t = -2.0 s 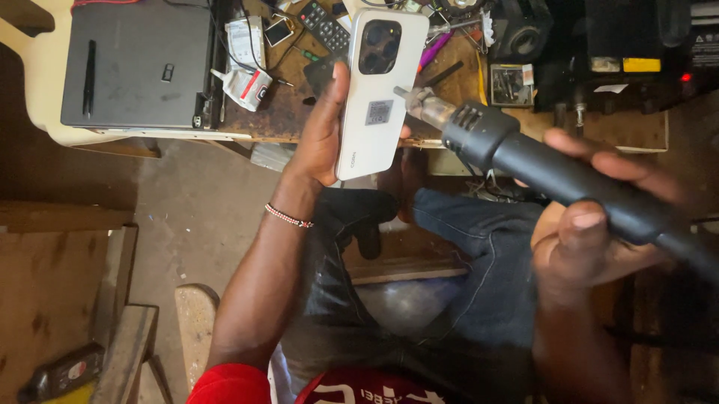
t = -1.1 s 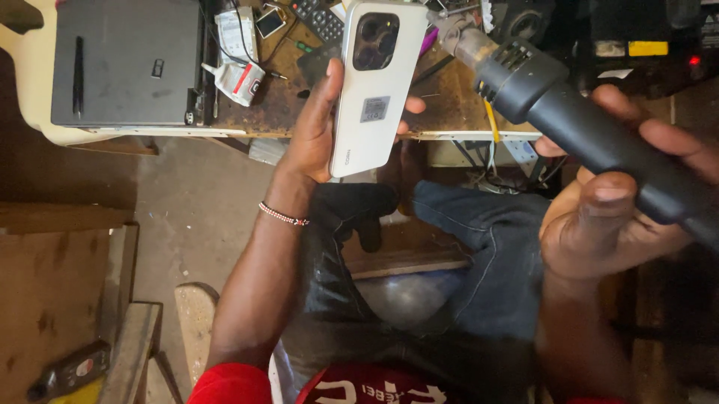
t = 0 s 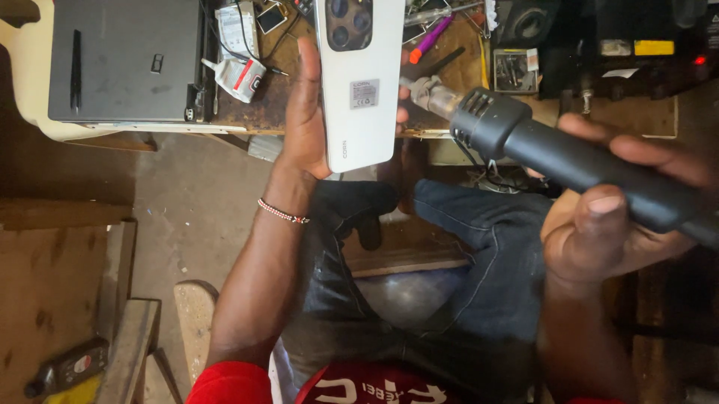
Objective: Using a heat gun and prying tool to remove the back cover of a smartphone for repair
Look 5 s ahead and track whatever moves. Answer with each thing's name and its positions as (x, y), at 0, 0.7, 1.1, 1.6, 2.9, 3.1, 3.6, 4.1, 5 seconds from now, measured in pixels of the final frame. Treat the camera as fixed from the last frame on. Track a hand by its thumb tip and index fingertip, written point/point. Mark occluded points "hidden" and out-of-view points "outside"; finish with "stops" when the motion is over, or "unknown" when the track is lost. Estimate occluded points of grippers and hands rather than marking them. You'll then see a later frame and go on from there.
white smartphone: (362, 74) (352, 73) (344, 70) (342, 71) (360, 75) (364, 76) (372, 80) (379, 86) (379, 90)
black heat gun: (556, 154) (530, 179) (524, 188) (520, 189) (483, 205) (483, 205) (491, 187) (504, 161) (564, 131)
left hand: (299, 51)/(401, 64) (288, 44)/(394, 46) (278, 42)/(378, 37) (278, 40)/(374, 32) (309, 46)/(393, 52) (310, 51)/(393, 61) (318, 52)/(403, 73) (339, 56)/(400, 68) (335, 59)/(409, 80)
right hand: (608, 187)/(635, 147) (571, 197)/(603, 167) (561, 202)/(590, 174) (555, 208)/(583, 174) (517, 231)/(534, 189) (521, 231)/(535, 187) (535, 219)/(557, 176) (551, 207)/(581, 162) (608, 172)/(643, 135)

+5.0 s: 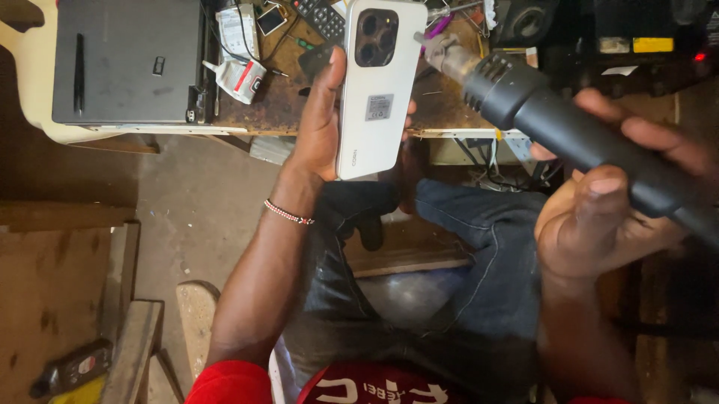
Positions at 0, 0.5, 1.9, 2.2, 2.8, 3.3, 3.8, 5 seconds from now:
white smartphone: (380, 89) (382, 92) (377, 89) (365, 78) (351, 70) (348, 69) (351, 70) (358, 72)
black heat gun: (564, 127) (572, 121) (565, 135) (548, 148) (527, 173) (524, 178) (501, 191) (499, 187)
left hand: (335, 58)/(409, 79) (345, 61)/(413, 88) (330, 60)/(407, 82) (311, 51)/(395, 64) (293, 40)/(392, 40) (287, 43)/(387, 40) (294, 38)/(390, 41) (303, 41)/(396, 44)
right hand: (609, 167)/(644, 130) (614, 171)/(651, 127) (617, 165)/(647, 128) (604, 171)/(635, 143) (575, 186)/(600, 157) (566, 184)/(588, 163) (545, 206)/(565, 174) (544, 206)/(563, 172)

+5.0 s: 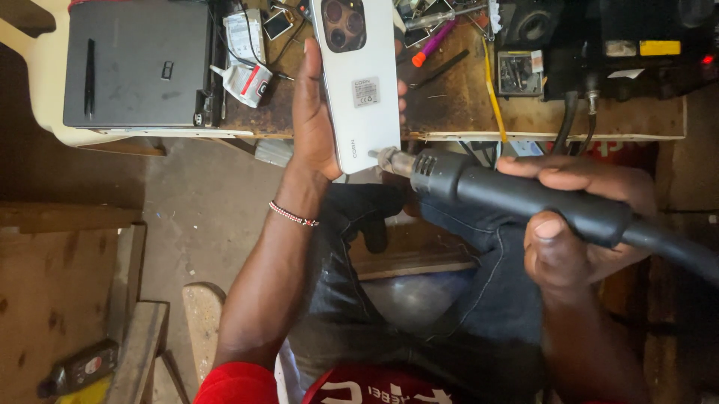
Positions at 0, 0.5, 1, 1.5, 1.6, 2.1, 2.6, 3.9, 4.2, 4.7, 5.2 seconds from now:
white smartphone: (362, 77) (360, 79) (382, 89) (384, 92) (385, 92) (389, 96) (393, 100) (373, 87) (362, 82) (365, 81) (378, 88)
black heat gun: (501, 192) (532, 170) (516, 174) (547, 147) (556, 147) (581, 124) (589, 126) (553, 169) (536, 188) (517, 203) (504, 202)
left hand: (307, 48)/(399, 50) (306, 47)/(398, 48) (336, 61)/(412, 71) (341, 60)/(415, 79) (341, 60)/(415, 84) (346, 65)/(425, 81) (356, 67)/(426, 89) (322, 55)/(404, 68) (307, 51)/(406, 60) (313, 50)/(404, 60) (333, 56)/(409, 74)
right hand: (546, 212)/(565, 178) (579, 192)/(604, 162) (572, 206)/(593, 166) (608, 178)/(629, 145) (613, 177)/(637, 143) (636, 171)/(664, 130) (647, 174)/(671, 126) (607, 187)/(636, 159) (587, 199)/(612, 175) (557, 207)/(575, 187) (549, 222)/(561, 187)

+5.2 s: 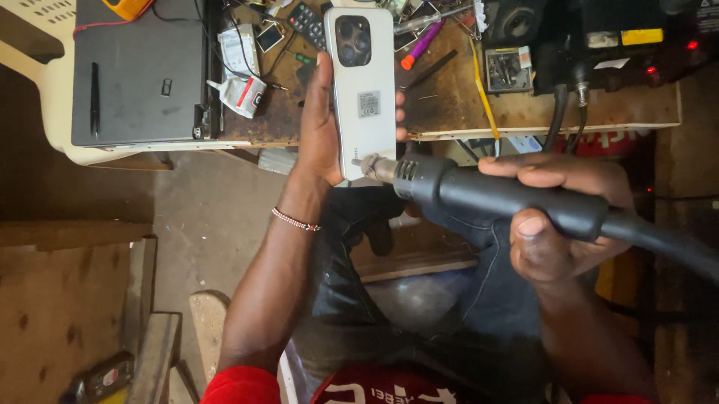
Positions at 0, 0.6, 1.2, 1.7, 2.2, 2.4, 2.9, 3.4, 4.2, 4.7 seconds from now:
white smartphone: (364, 91) (370, 96) (362, 95) (362, 93) (353, 90) (349, 86) (384, 109) (385, 113) (385, 108) (357, 91)
black heat gun: (485, 194) (511, 145) (523, 148) (494, 183) (504, 182) (520, 173) (534, 141) outside outside outside
left hand: (318, 63)/(395, 76) (325, 64)/(399, 75) (316, 60)/(396, 80) (317, 58)/(394, 81) (303, 56)/(388, 68) (297, 56)/(387, 61) (355, 64)/(413, 99) (354, 68)/(414, 98) (353, 63)/(414, 92) (305, 58)/(392, 68)
right hand: (528, 212)/(541, 177) (571, 167)/(588, 134) (573, 149)/(609, 129) (547, 188)/(562, 159) (552, 184)/(576, 162) (569, 169)/(587, 152) (598, 158)/(600, 128) outside (702, 72)/(712, 68) (638, 75)/(704, 69)

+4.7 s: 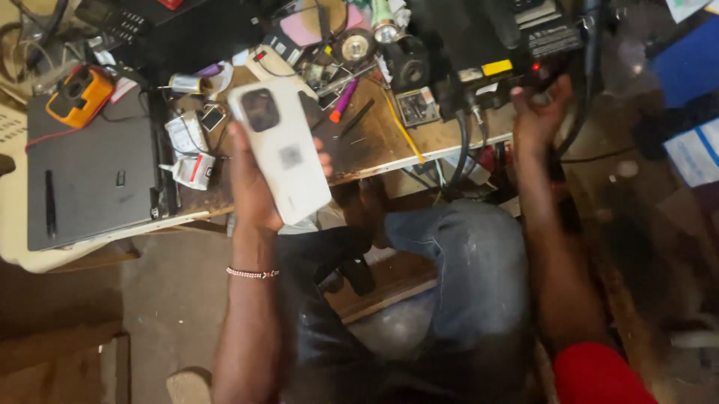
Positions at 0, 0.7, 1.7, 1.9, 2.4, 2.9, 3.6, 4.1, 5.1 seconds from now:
white smartphone: (282, 148) (141, 278) (130, 271) (112, 275) (103, 274) (111, 269) (128, 263) (127, 268) (150, 257)
black phone back cover: (254, 140) (254, 140) (254, 140) (254, 140) (254, 140) (254, 140) (255, 127) (272, 133) hidden
left hand: (231, 131)/(308, 125) (88, 298)/(142, 250) (84, 288)/(133, 240) (66, 297)/(114, 245) (56, 296)/(102, 242) (64, 290)/(109, 237) (82, 281)/(131, 236) (85, 282)/(129, 239) (112, 280)/(157, 226)
right hand: (517, 90)/(561, 77) (368, 97)/(368, 95) (316, 122)/(314, 117) (326, 115)/(322, 111) unknown

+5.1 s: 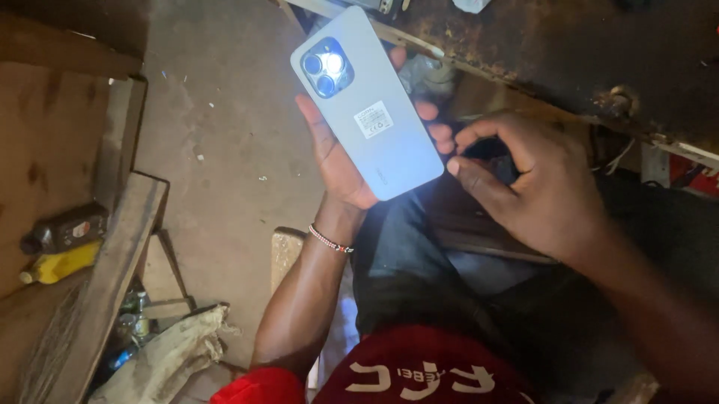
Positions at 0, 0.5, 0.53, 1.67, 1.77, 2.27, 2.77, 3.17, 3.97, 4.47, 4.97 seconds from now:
white smartphone: (367, 104) (374, 111) (374, 111) (434, 158) (432, 157) (432, 158) (443, 163) (457, 175) (396, 129) (360, 108) (437, 112)
left hand: (295, 104)/(404, 59) (300, 106)/(407, 63) (300, 107)/(407, 63) (388, 160)/(469, 116) (387, 160)/(467, 116) (388, 162)/(466, 114) (401, 164)/(480, 120) (420, 176)/(494, 132) (324, 140)/(427, 83) (314, 128)/(343, 56) (375, 183)/(407, 69)
right hand: (456, 164)/(460, 146) (628, 72)/(613, 24) (651, 50)/(650, 1) (706, 334)/outside outside outside outside (712, 389)/(711, 389) outside (459, 150)/(462, 138) (517, 104)/(519, 101)

